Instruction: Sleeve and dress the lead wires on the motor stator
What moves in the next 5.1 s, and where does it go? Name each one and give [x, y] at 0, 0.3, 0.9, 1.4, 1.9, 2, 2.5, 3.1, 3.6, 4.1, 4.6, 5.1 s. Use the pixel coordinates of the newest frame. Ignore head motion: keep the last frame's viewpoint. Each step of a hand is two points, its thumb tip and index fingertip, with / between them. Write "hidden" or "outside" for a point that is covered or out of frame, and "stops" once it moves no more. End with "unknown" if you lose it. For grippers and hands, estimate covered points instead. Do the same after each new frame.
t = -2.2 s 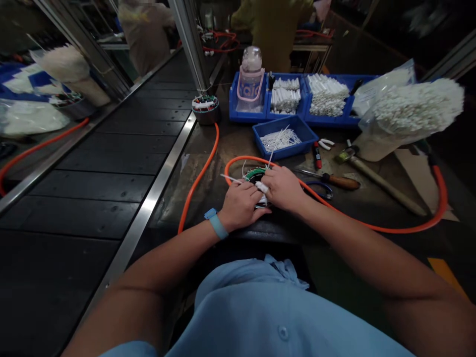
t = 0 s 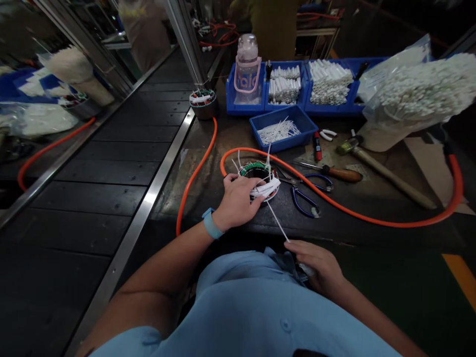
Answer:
thin white cable tie: [277, 221] [269, 205] [261, 204] [260, 200] [261, 201] [261, 203] [252, 179] [252, 179] [252, 179] [252, 179] [252, 179] hidden
blue-handled scissors: [303, 189] [303, 189] [303, 189] [303, 189] [303, 189] [303, 189] [291, 187] [303, 190] [304, 188] [327, 165] [329, 176] [292, 194]
left hand: [263, 198]/[265, 187] [263, 199]/[262, 168] [262, 197]/[269, 188] [261, 198]/[261, 192] [266, 199]/[256, 194] [266, 199]/[258, 195] [256, 204]/[256, 192] [256, 205]/[255, 188] [254, 205]/[255, 189] [252, 201]/[254, 188] [255, 205]/[253, 193] [269, 179]/[269, 179]
right hand: [304, 266]/[296, 262] [285, 230]/[273, 227] [267, 201]/[276, 196] [264, 184]/[269, 188] [267, 182]/[267, 186] [264, 180]/[264, 184] [300, 190]/[296, 183] [324, 206]/[314, 186] [314, 198]/[308, 189] [316, 172]/[313, 170] [318, 183]/[316, 170] [304, 193]/[298, 191]

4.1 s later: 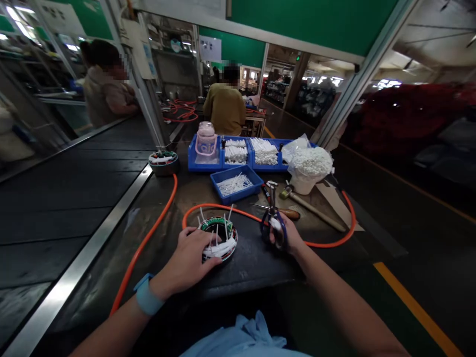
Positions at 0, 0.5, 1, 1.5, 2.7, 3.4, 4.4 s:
blue-handled scissors: [271, 216] [278, 221] [255, 242] [257, 241] [232, 226] [233, 227] [244, 243]
left hand: [219, 260]/[220, 245] [222, 264]/[219, 250] [232, 233]/[232, 233] [227, 231]/[226, 232] [206, 216]/[208, 217] [196, 223]/[199, 223] [217, 242]/[218, 248]
right hand: [268, 220]/[267, 217] [271, 229]/[269, 218] [264, 241]/[258, 239] [265, 240]/[260, 237] [233, 221]/[229, 218] [237, 227]/[233, 223] [254, 237]/[254, 238]

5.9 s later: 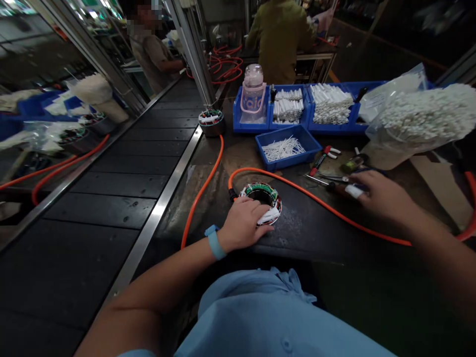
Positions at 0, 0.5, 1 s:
blue-handled scissors: [347, 182] [366, 187] [366, 187]
left hand: [272, 232]/[269, 211] [275, 221]/[267, 219] [274, 223]/[272, 211]
right hand: [356, 192]/[349, 178] [313, 228]/[299, 211] [282, 218]/[269, 211]

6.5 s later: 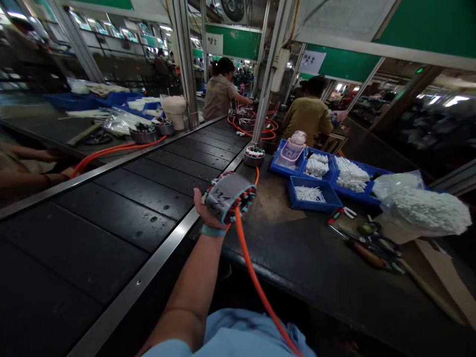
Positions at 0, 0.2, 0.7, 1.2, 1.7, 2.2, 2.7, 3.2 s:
motor stator with orange cable: [230, 197] [263, 208] [277, 217] [284, 223] stops
green and red marker: [335, 216] [335, 216] [335, 216] [337, 217] [331, 249] [309, 211] [339, 223] [348, 256]
red marker cap: [330, 222] [330, 222] [330, 222] [333, 222] [302, 255] [280, 249] [278, 237] [314, 258]
left hand: [197, 187]/[225, 180] [229, 193]/[252, 193] [277, 213]/[274, 221] [299, 236]/[293, 230] [318, 268]/[304, 255] [286, 254]/[285, 256] [285, 247]/[289, 238] [320, 271]/[317, 255]

